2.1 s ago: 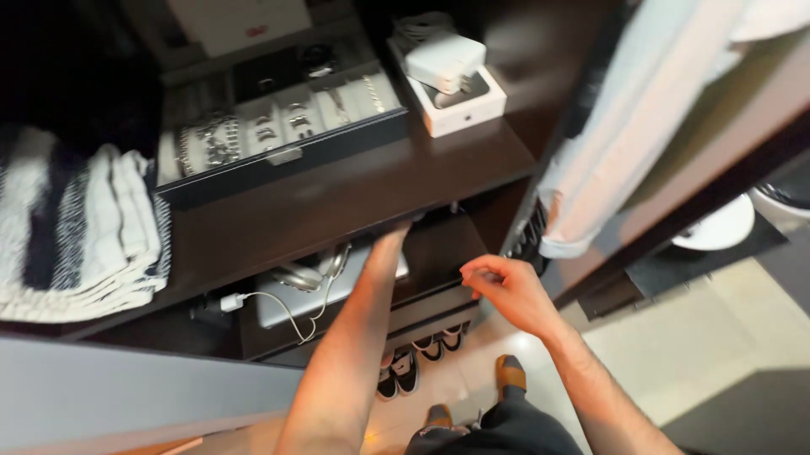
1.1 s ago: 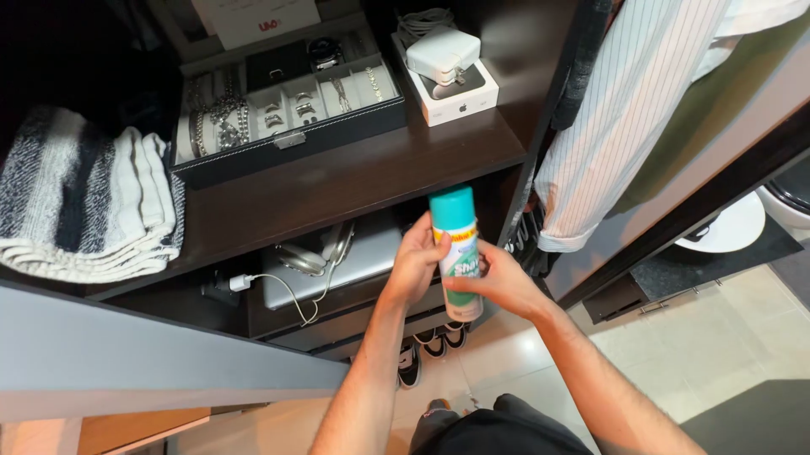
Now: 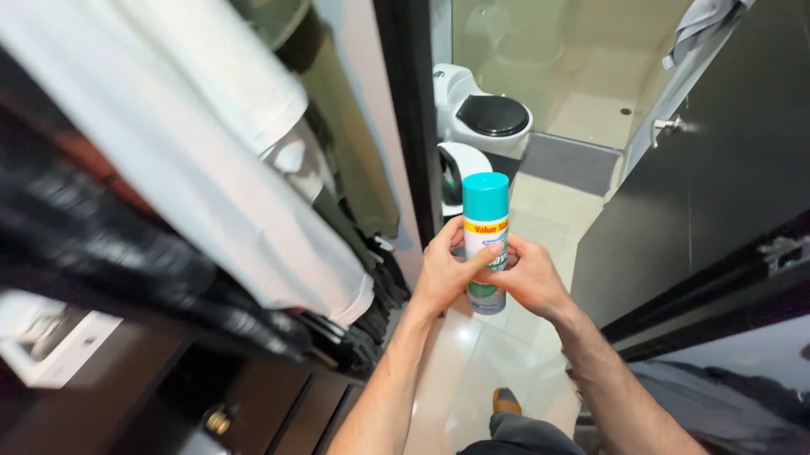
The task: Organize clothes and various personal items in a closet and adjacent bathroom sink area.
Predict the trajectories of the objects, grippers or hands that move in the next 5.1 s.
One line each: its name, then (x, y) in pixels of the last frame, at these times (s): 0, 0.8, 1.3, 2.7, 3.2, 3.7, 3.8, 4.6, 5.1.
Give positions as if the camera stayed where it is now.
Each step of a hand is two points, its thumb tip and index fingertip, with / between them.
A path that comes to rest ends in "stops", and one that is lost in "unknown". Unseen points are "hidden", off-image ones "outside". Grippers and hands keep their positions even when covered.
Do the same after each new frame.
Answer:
shaving cream can with teal cap: (486, 243) (581, 113) (563, 23) (430, 33) outside outside outside hidden hidden
left hand: (499, 249)/(486, 220) (592, 120)/(578, 102) (567, 41)/(543, 30) (437, 43)/(427, 43) (474, 22)/(459, 26) outside outside outside (145, 117)/(116, 121)
right hand: (477, 273)/(477, 244) (582, 108)/(578, 88) (559, 26)/(552, 16) (431, 50)/(422, 33) (473, 11)/(461, 7) outside outside outside (180, 134)/(164, 143)

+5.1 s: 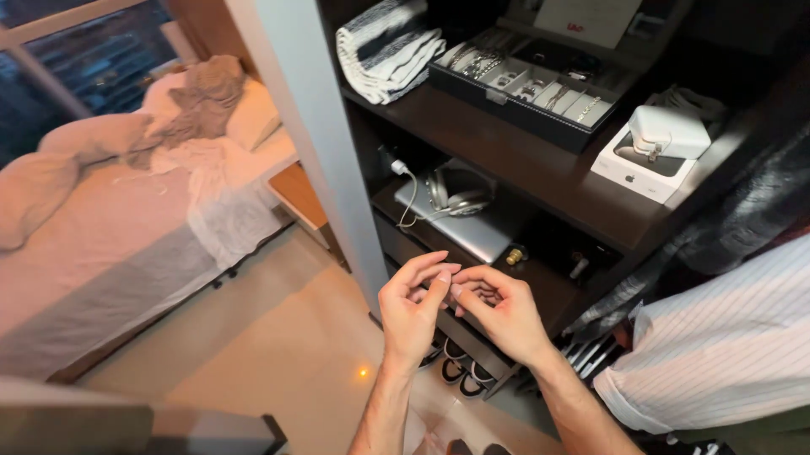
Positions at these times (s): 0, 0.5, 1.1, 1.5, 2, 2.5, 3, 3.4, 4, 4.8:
black spray bottle with gold nozzle: (523, 245) (523, 245) (523, 245) (496, 261) (501, 258) (463, 259) (378, 431) outside outside outside
left hand: (446, 275)/(447, 255) (419, 224)/(428, 212) (461, 218)/(471, 215) (482, 228)/(488, 219) (475, 226)/(484, 226) (446, 261)/(467, 231) (353, 446)/(400, 441) outside outside outside
right hand: (457, 292)/(452, 281) (439, 246)/(440, 241) (484, 251)/(519, 255) (492, 249)/(521, 252) (493, 247)/(517, 253) (454, 254)/(490, 262) (386, 439)/outside outside outside outside

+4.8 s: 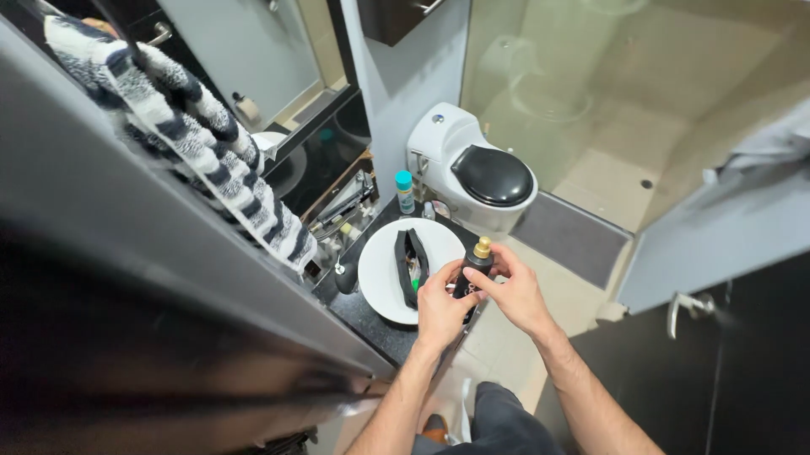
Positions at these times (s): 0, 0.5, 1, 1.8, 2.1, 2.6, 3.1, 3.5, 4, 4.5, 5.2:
black spray bottle with gold nozzle: (472, 276) (496, 159) (446, 87) (422, 99) (422, 96) hidden hidden hidden hidden hidden hidden
left hand: (485, 294)/(466, 260) (481, 185)/(462, 177) (439, 105)/(429, 102) (415, 100)/(409, 99) (422, 104)/(412, 102) outside (149, 190)/(145, 177) outside outside outside outside
right hand: (469, 274)/(477, 248) (495, 154)/(495, 142) (449, 94)/(448, 79) (428, 101)/(430, 85) (427, 98)/(424, 93) (383, 8)/(379, 9) (201, 184)/(184, 180) (13, 348)/(2, 355) outside outside outside

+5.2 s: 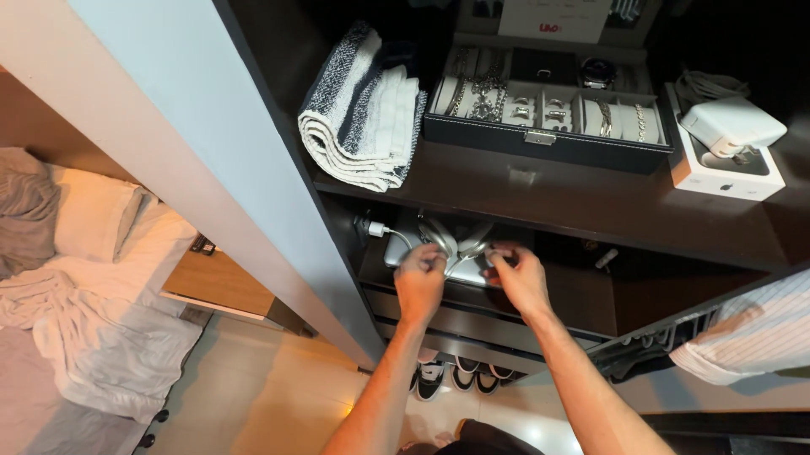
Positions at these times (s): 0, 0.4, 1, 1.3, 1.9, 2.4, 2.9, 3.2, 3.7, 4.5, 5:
silver over-ear headphones: (454, 238) (456, 237) (486, 249) (479, 268) (461, 289) (464, 295) (467, 293) (468, 293) (481, 292) (479, 277) (506, 273)
small white charger with cable: (378, 230) (378, 230) (378, 230) (378, 230) (378, 230) (363, 236) (359, 239) (371, 250) (412, 305) (427, 353) (406, 385)
left hand: (443, 256)/(438, 246) (450, 236)/(422, 230) (485, 272)/(451, 248) (465, 282)/(452, 261) (406, 266)/(426, 272) (369, 229)/(381, 234) (363, 229)/(373, 237) (374, 236)/(380, 248) (426, 298)/(440, 307) (457, 356)/(443, 352) (438, 379)/(423, 379)
right hand: (489, 252)/(488, 247) (481, 239)/(480, 245) (503, 254)/(515, 240) (500, 281)/(513, 252) (452, 318)/(490, 284) (454, 324)/(494, 289) (456, 324)/(496, 288) (459, 324)/(497, 289) (477, 317)/(503, 290) (489, 300)/(478, 287) (507, 295)/(510, 279)

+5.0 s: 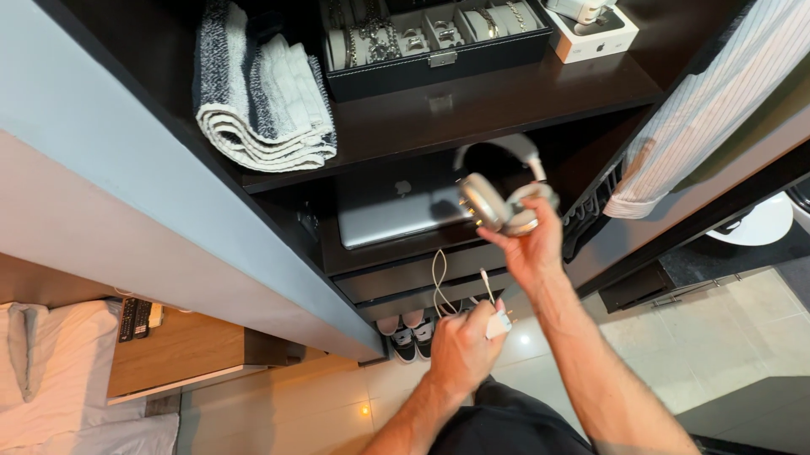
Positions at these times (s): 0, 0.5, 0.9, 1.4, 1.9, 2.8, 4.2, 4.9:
silver over-ear headphones: (505, 192) (439, 191) (393, 195) (392, 188) stops
small white charger with cable: (496, 324) (380, 325) (355, 321) (364, 311) (412, 285) (538, 322) (538, 361) (517, 337)
left hand: (506, 311)/(490, 320) (396, 298)/(383, 335) (364, 303)/(352, 347) (377, 296)/(369, 328) (427, 273)/(442, 267) (555, 282)/(550, 301) (552, 290)/(563, 296) (542, 287)/(552, 318)
right hand: (529, 202)/(518, 191) (446, 195)/(454, 182) (397, 188)/(396, 188) (393, 218)/(401, 209) (452, 311)/(433, 324) (568, 270)/(569, 268) (587, 344)/(582, 347) (626, 280)/(620, 301)

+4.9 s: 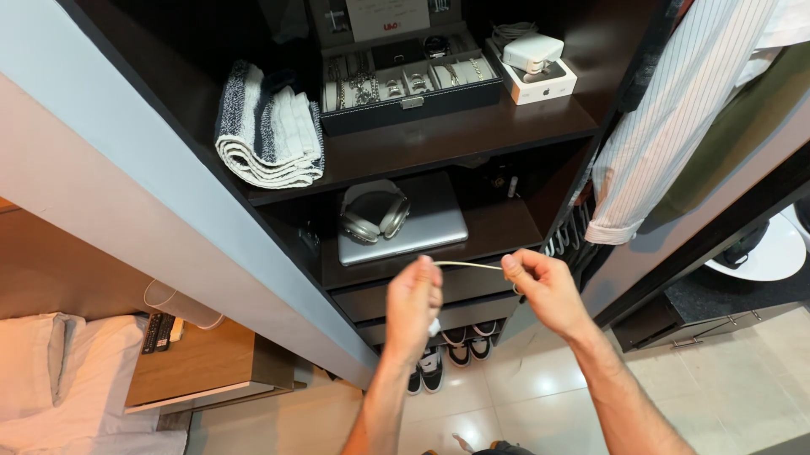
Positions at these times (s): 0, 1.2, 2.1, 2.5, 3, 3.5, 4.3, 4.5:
small white charger with cable: (435, 318) (460, 328) (461, 303) (421, 325) (430, 331) (451, 324) (420, 305) (419, 304)
left hand: (428, 262)/(440, 289) (474, 290)/(445, 323) (453, 297)/(448, 330) (409, 275)/(434, 289) (422, 277)/(440, 283) (430, 258)/(439, 262) (392, 257)/(394, 293) (389, 254)/(391, 292)
right hand: (506, 261)/(507, 281) (480, 284)/(480, 292) (500, 251)/(494, 254) (492, 265)/(494, 265) (497, 261)/(502, 260) (447, 326)/(454, 331) (486, 285)/(485, 305) (480, 302)/(483, 319)

